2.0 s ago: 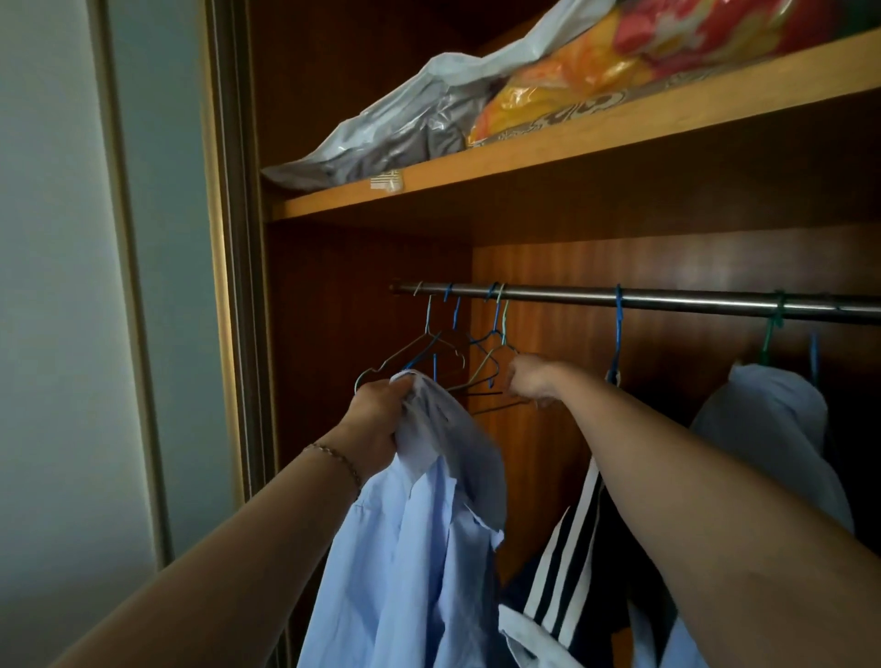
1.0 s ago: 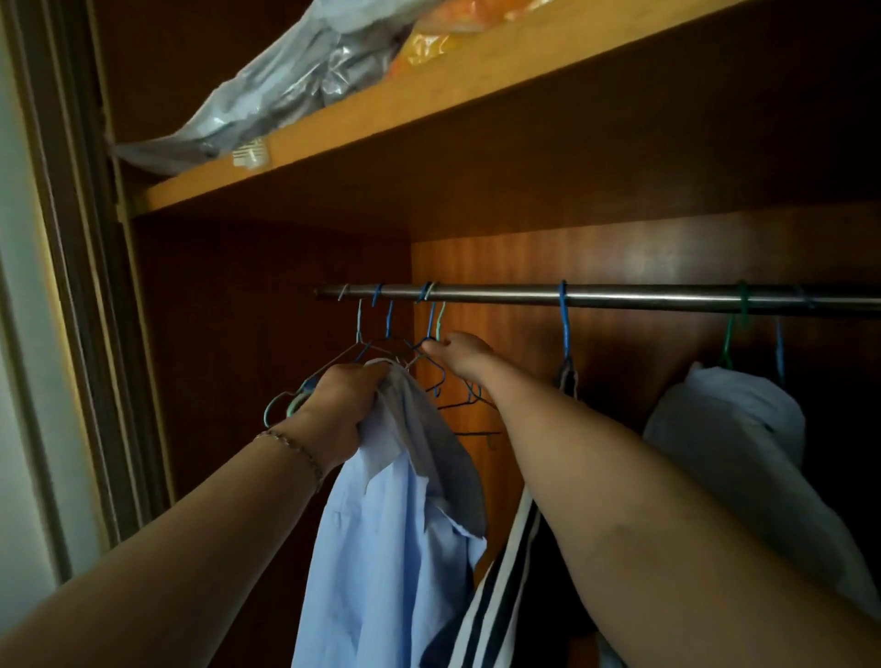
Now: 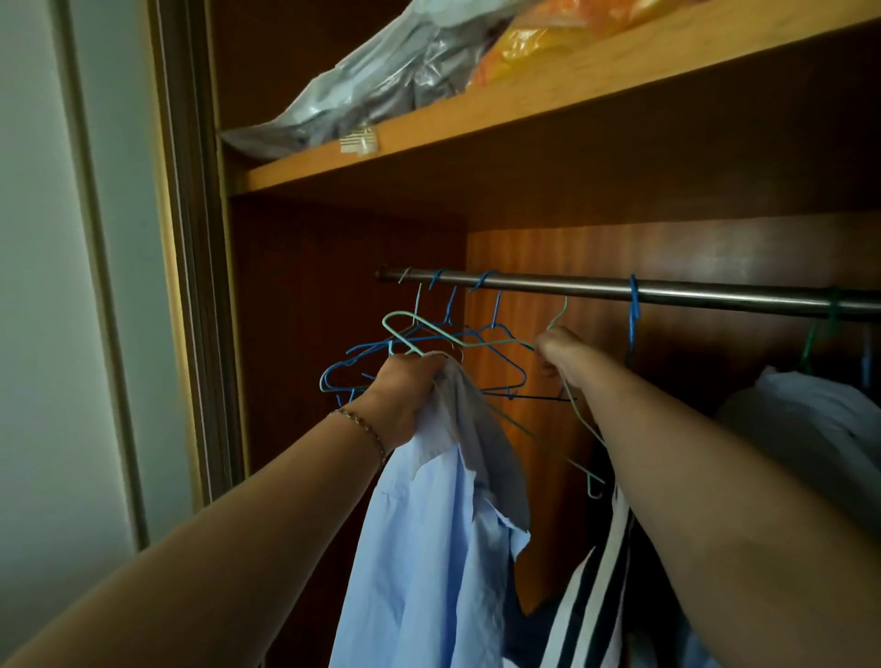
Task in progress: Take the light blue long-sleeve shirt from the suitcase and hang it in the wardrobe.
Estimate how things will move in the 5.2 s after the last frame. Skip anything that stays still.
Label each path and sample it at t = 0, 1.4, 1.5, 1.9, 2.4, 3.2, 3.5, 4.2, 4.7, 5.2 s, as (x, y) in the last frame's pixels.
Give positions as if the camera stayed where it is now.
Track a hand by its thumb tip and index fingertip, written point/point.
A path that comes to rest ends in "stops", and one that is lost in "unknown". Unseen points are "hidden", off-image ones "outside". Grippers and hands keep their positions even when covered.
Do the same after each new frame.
light blue long-sleeve shirt: (432, 523) outside outside outside outside outside outside outside outside outside
pale green wire hanger: (516, 379) (134, 626) (123, 637) outside outside outside outside outside outside outside
left hand: (443, 361)/(450, 372) outside outside outside outside outside outside outside outside outside
right hand: (539, 340)/(530, 353) (161, 542)/(157, 580) (153, 545)/(153, 582) outside/(3, 619) outside (14, 619)/outside outside outside (12, 638)/(9, 650) (81, 594)/(36, 601)

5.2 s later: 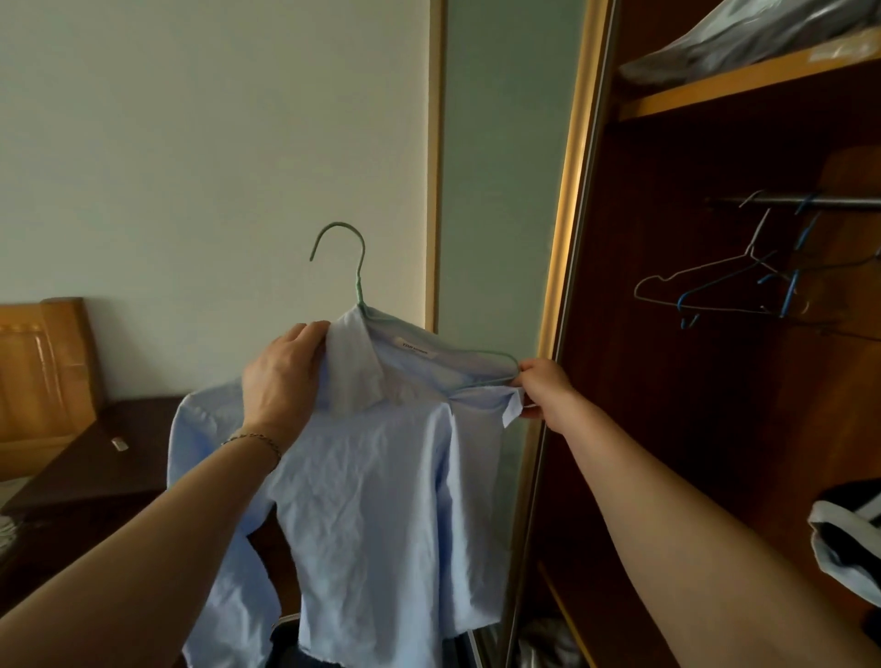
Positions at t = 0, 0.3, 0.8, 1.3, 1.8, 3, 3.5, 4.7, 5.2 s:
light blue long-sleeve shirt: (369, 496) (385, 514) (401, 519) (408, 518) (428, 527) (583, 506) (722, 505) hidden hidden
pale green wire hanger: (372, 337) (374, 328) (370, 330) (410, 344) (427, 347) (705, 313) (864, 290) hidden hidden
left hand: (320, 340)/(327, 333) (346, 359)/(361, 341) (346, 367)/(359, 366) (352, 372)/(357, 371) (359, 405)/(351, 422) (575, 388)/(587, 389) (730, 359)/(736, 362) unknown
right hand: (518, 389)/(502, 382) (524, 394)/(518, 396) (449, 414)/(456, 419) (458, 357)/(454, 337) (462, 351)/(448, 340) (705, 329)/(704, 327) outside/(877, 299) unknown

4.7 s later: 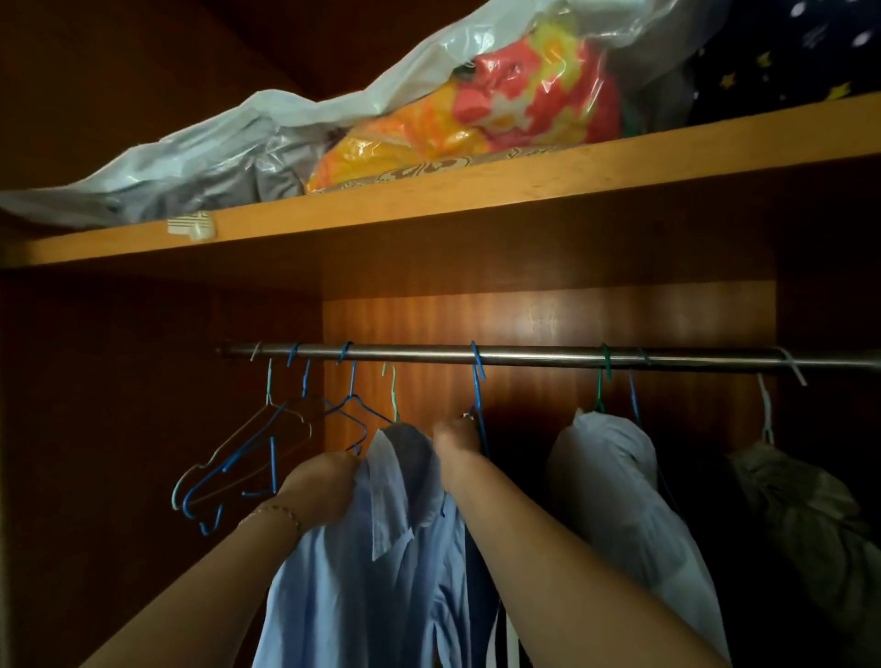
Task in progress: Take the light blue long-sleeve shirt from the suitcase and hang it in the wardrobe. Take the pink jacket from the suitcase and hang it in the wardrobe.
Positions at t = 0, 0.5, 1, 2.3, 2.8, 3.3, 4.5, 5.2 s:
light blue long-sleeve shirt: hidden hidden (396, 604) outside outside hidden hidden hidden
pale green wire hanger: hidden hidden (413, 411) (411, 457) hidden hidden hidden hidden
black top with white stripes: (496, 606) (496, 606) (520, 657) outside hidden hidden hidden hidden

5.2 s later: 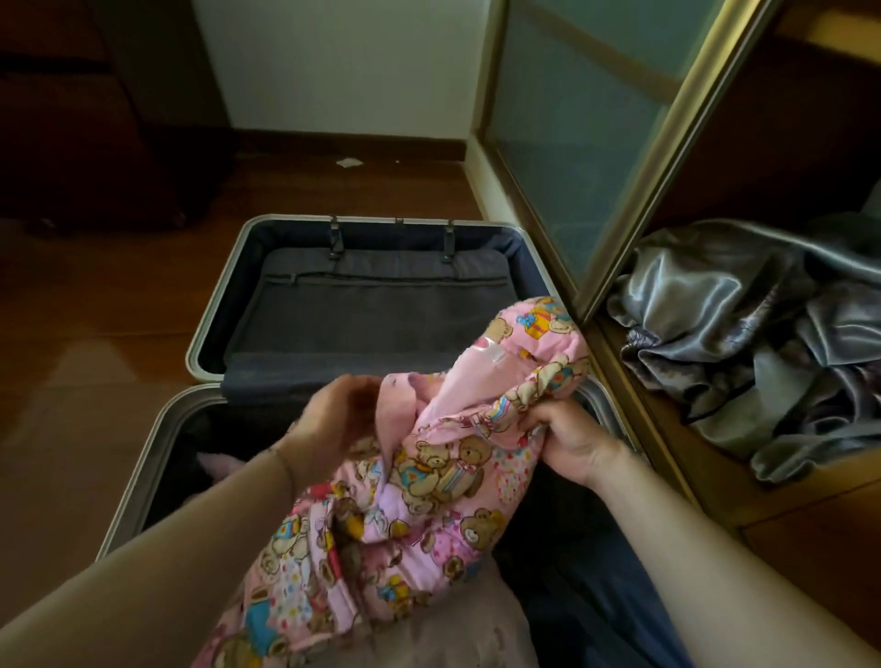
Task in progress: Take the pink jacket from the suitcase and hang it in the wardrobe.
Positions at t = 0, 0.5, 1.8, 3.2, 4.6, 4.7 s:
pink cartoon-print jacket: (406, 496) (406, 523) (384, 487) hidden hidden hidden
left hand: (378, 388)/(401, 399) (468, 461)/(473, 424) (371, 372)/(355, 374) outside unknown
right hand: (517, 428)/(490, 393) (477, 445)/(465, 419) (496, 438)/(518, 443) outside unknown

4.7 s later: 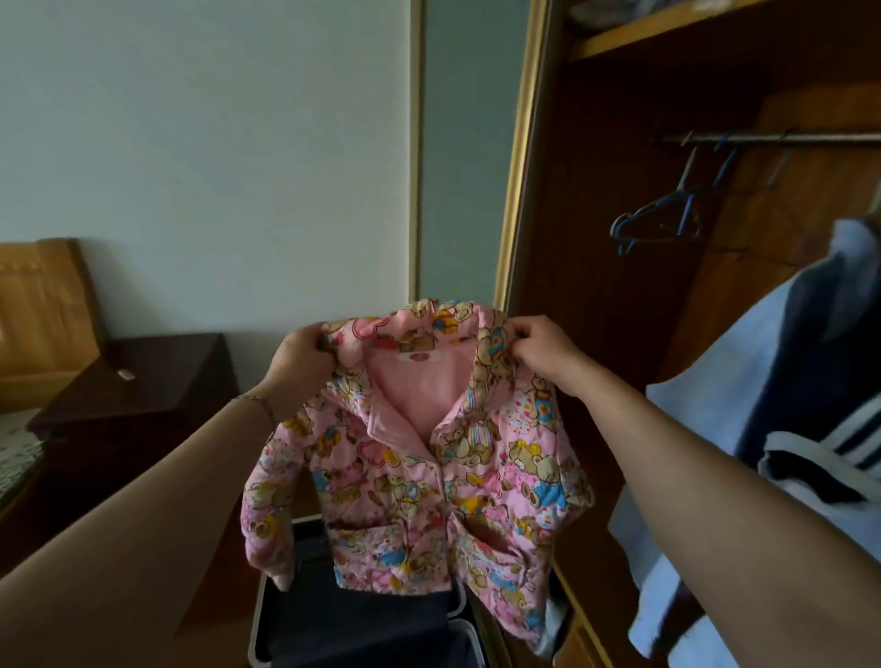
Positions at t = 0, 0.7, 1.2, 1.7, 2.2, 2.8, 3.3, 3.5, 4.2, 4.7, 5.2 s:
pink cartoon-print jacket: (424, 461) (487, 412) (549, 383) (595, 349) (627, 323) (656, 325) (655, 314) (655, 311) (649, 326) (570, 353) (408, 414)
blue hanger: (760, 223) (760, 223) (760, 223) (760, 223) (748, 218) (743, 219) (742, 222) (742, 213) (688, 226) (597, 234) (457, 305)
left hand: (324, 367)/(350, 347) (456, 289)/(443, 301) (532, 256)/(525, 272) (606, 240)/(603, 254) (652, 226)/(646, 238) (693, 220)/(684, 234) (685, 212)/(680, 222) (685, 207)/(679, 217) (672, 211)/(661, 226) (569, 218)/(560, 235) (418, 299)/(408, 326)
right hand: (512, 350)/(493, 350) (601, 326)/(577, 322) (652, 302)/(630, 309) (733, 229)/(726, 237) (770, 167)/(799, 170) (760, 169)/(772, 185) (774, 166)/(766, 193) (786, 159)/(782, 180) (710, 186)/(711, 204) (610, 201)/(612, 216) (457, 275)/(472, 291)

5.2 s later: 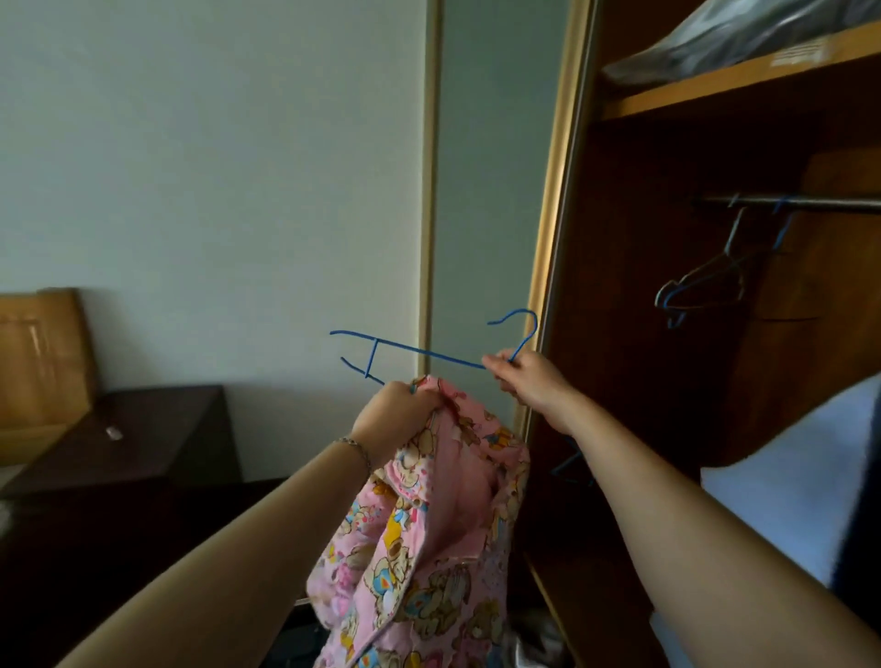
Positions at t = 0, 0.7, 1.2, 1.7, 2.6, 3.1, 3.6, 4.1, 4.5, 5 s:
pink cartoon-print jacket: (424, 537) (375, 517) (357, 516) (350, 543) (381, 555) (372, 549) (375, 548) (368, 540) (365, 515) (367, 509)
blue hanger: (482, 388) (462, 409) (504, 414) (458, 431) (440, 436) (429, 444) (430, 444) (419, 436) (408, 406) (378, 388)
left hand: (437, 388)/(425, 417) (368, 386)/(355, 401) (357, 368)/(335, 402) (368, 383)/(340, 413) (388, 395)/(369, 421) (407, 423)/(398, 411) (374, 428)/(380, 421) (358, 407)/(366, 407) (354, 378)/(357, 386) (315, 370)/(325, 373)
right hand: (483, 356)/(502, 378) (465, 363)/(474, 379) (498, 362)/(509, 382) (449, 383)/(463, 404) (432, 390)/(449, 414) (413, 402)/(405, 408) (410, 404)/(407, 411) (487, 403)/(476, 424) (456, 429)/(443, 453) (468, 424)/(461, 422)

